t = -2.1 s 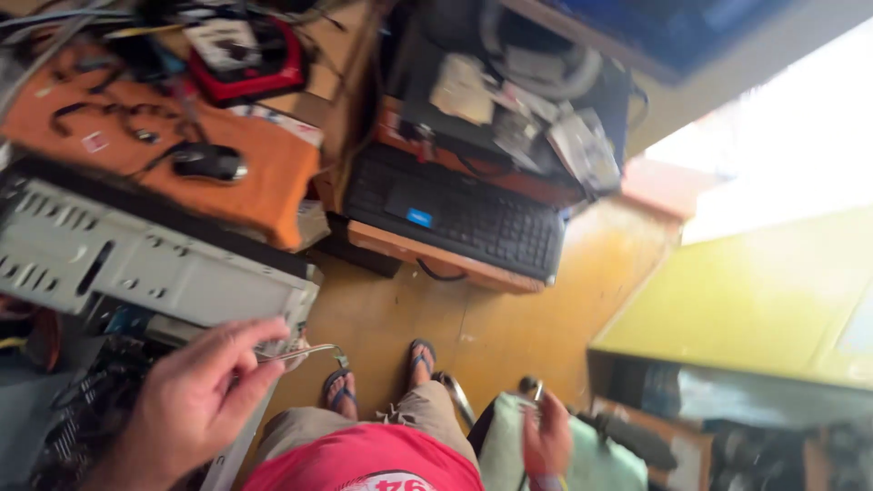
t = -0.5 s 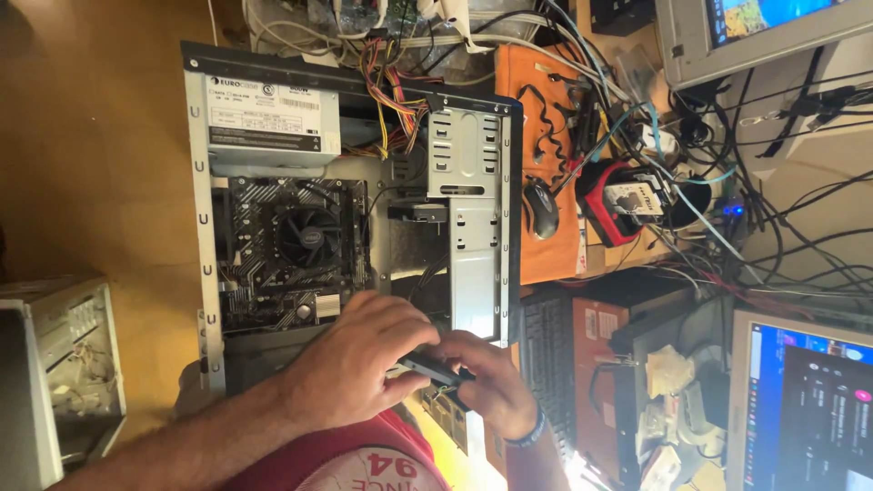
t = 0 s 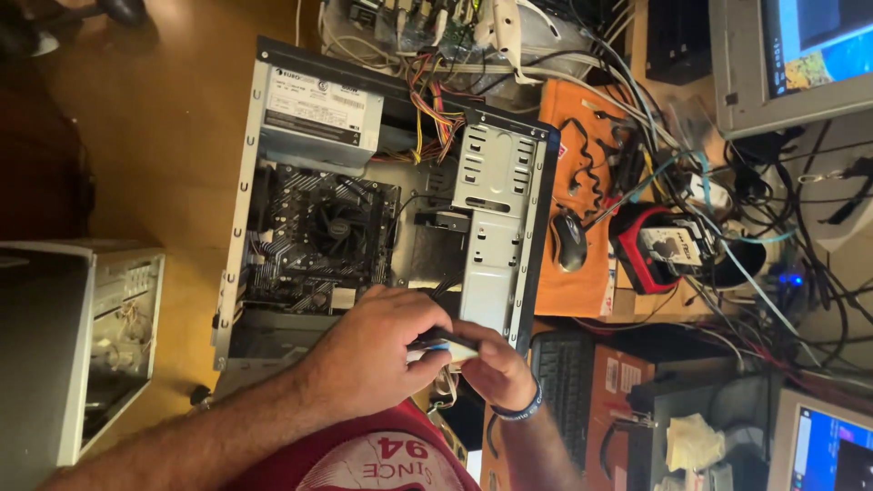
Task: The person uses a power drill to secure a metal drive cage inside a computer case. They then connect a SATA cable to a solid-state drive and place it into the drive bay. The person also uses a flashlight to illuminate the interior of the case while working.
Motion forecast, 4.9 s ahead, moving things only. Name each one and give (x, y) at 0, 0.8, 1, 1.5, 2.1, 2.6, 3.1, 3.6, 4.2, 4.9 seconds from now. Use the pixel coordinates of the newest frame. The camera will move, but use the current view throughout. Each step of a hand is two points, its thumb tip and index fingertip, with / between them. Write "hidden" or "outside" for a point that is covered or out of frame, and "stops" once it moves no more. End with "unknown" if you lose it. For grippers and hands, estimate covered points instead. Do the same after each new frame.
black solid-state drive with blue label: (439, 346) (504, 256) (492, 239) (518, 209) (496, 187) (499, 183) (507, 180) (518, 178) (517, 176) (507, 165)
left hand: (450, 361)/(446, 340) (409, 284)/(406, 279) (410, 266)/(408, 258) (442, 252)/(445, 242) (440, 249)/(456, 235) (447, 253)/(463, 246) (458, 250)/(459, 255) (447, 252)/(462, 243) (444, 251)/(460, 242) (440, 245)/(448, 237)
right hand: (481, 347)/(439, 329) (521, 346)/(522, 317) (531, 333)/(527, 316) (527, 327)/(526, 312) (519, 317)/(517, 306) stops

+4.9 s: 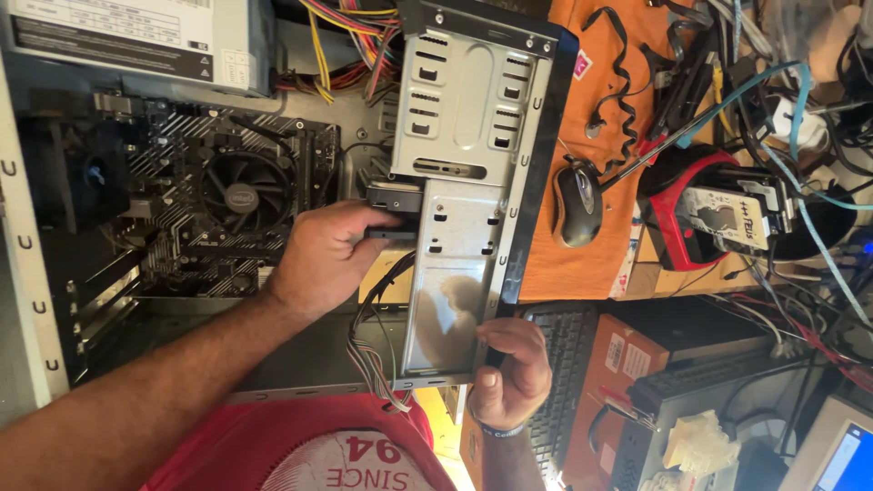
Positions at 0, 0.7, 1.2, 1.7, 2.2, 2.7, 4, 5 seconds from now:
black solid-state drive with blue label: (390, 232) (377, 231) (375, 228) (377, 228) (387, 231) (409, 235) (231, 297) (113, 389)
left hand: (387, 235)/(396, 224) (364, 234)/(374, 220) (360, 231)/(370, 218) (365, 232)/(369, 217) (377, 236)/(384, 220) (401, 240)/(429, 225) (217, 321)/(221, 283) (104, 414)/(85, 374)
right hand: (489, 371)/(491, 343) (487, 371)/(490, 343) (488, 371)/(490, 343) (488, 371)/(491, 342) (486, 371)/(488, 343) (487, 369)/(488, 342) (513, 334)/(507, 319) outside

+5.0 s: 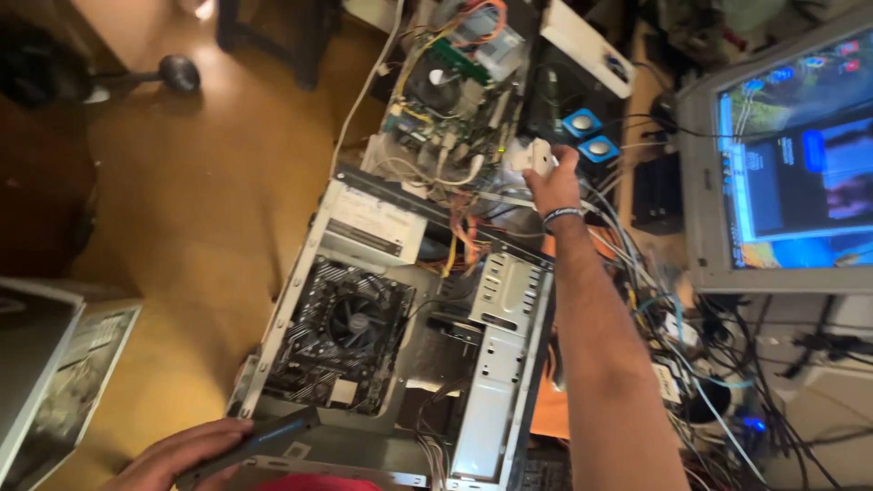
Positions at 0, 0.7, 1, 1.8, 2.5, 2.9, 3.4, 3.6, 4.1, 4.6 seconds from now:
black solid-state drive with blue label: (252, 445) (351, 453) (415, 460) (434, 357) (455, 364) (455, 368) (455, 369) (454, 368) (442, 358) (443, 356)
white plastic flashlight: (536, 157) (676, 370) outside (602, 463) (586, 418) (556, 400) (542, 392) (555, 400) (540, 401) (546, 397)
left hand: (236, 467)/(242, 427) (345, 468)/(356, 439) (395, 470)/(412, 441) (430, 357)/(437, 348) (454, 368)/(471, 359) (448, 368)/(453, 371) (445, 370)/(447, 373) (443, 368)/(451, 370) (428, 360)/(439, 350) (422, 358)/(437, 349)
right hand: (525, 176)/(552, 156) (618, 371)/(657, 365) (633, 482)/(679, 478) (538, 473)/outside (532, 441)/(557, 446) (507, 433)/(543, 435) (495, 428)/(529, 427) (509, 436)/(549, 437) (495, 438)/(530, 434) (499, 439)/(555, 438)

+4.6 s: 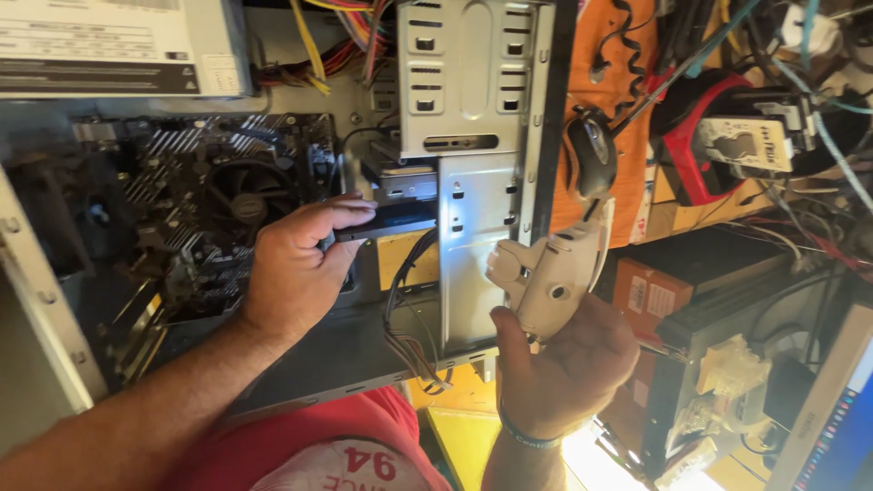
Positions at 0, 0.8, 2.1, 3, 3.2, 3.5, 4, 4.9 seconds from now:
black solid-state drive with blue label: (387, 221) (412, 218) stops
white plastic flashlight: (552, 278) (579, 290) (573, 283) (559, 271) stops
left hand: (357, 232)/(373, 216) (420, 227)/(434, 205) stops
right hand: (497, 316)/(583, 298) (537, 299)/(633, 283) (512, 286)/(623, 275) (491, 280)/(608, 259) (491, 279)/(608, 259) (492, 280)/(607, 260) (493, 280)/(608, 262) (497, 286)/(611, 266)

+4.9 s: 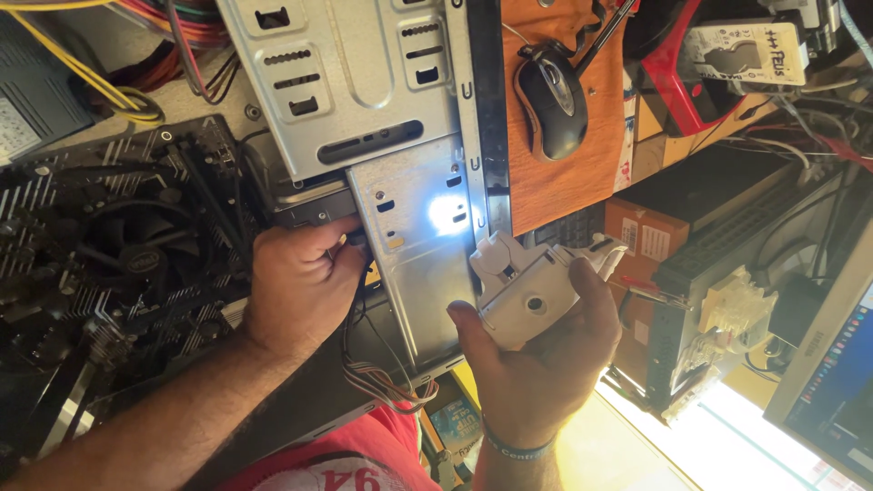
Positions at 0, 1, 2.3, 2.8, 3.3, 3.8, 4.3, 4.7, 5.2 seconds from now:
black solid-state drive with blue label: (352, 237) (108, 474) outside outside outside outside outside outside outside
white plastic flashlight: (531, 292) (533, 328) (484, 295) hidden hidden hidden hidden hidden hidden
left hand: (354, 245)/(373, 221) outside/(69, 461) outside outside outside outside outside outside outside
right hand: (457, 312)/(588, 271) (503, 419)/(554, 419) (452, 415)/(505, 407) unknown

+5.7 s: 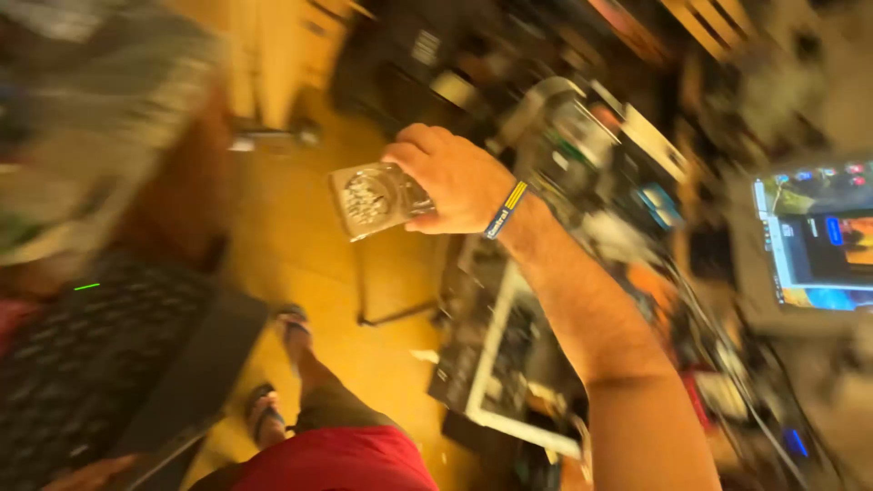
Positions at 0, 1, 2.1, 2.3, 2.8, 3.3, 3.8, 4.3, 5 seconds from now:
black solid-state drive with blue label: (157, 461) (465, 402) (479, 381) (500, 377) (508, 379) (511, 376) (556, 359) (550, 365) (529, 375)
clear plastic tray of screws: (377, 199) (626, 321) (618, 319) stops
left hand: (119, 458)/(151, 434) (464, 417)/(461, 394) (480, 389)/(482, 373) (495, 386)/(500, 371) (501, 391)/(507, 371) (504, 390)/(510, 367) (555, 366)/(558, 353) (545, 369)/(549, 356) (523, 388)/(529, 365)
right hand: (413, 229)/(394, 159) (639, 358)/(663, 323) (619, 333)/(653, 320) (647, 323)/(652, 311) (643, 318)/(633, 312) (643, 316)/(636, 312) (627, 315)/(627, 315) stops

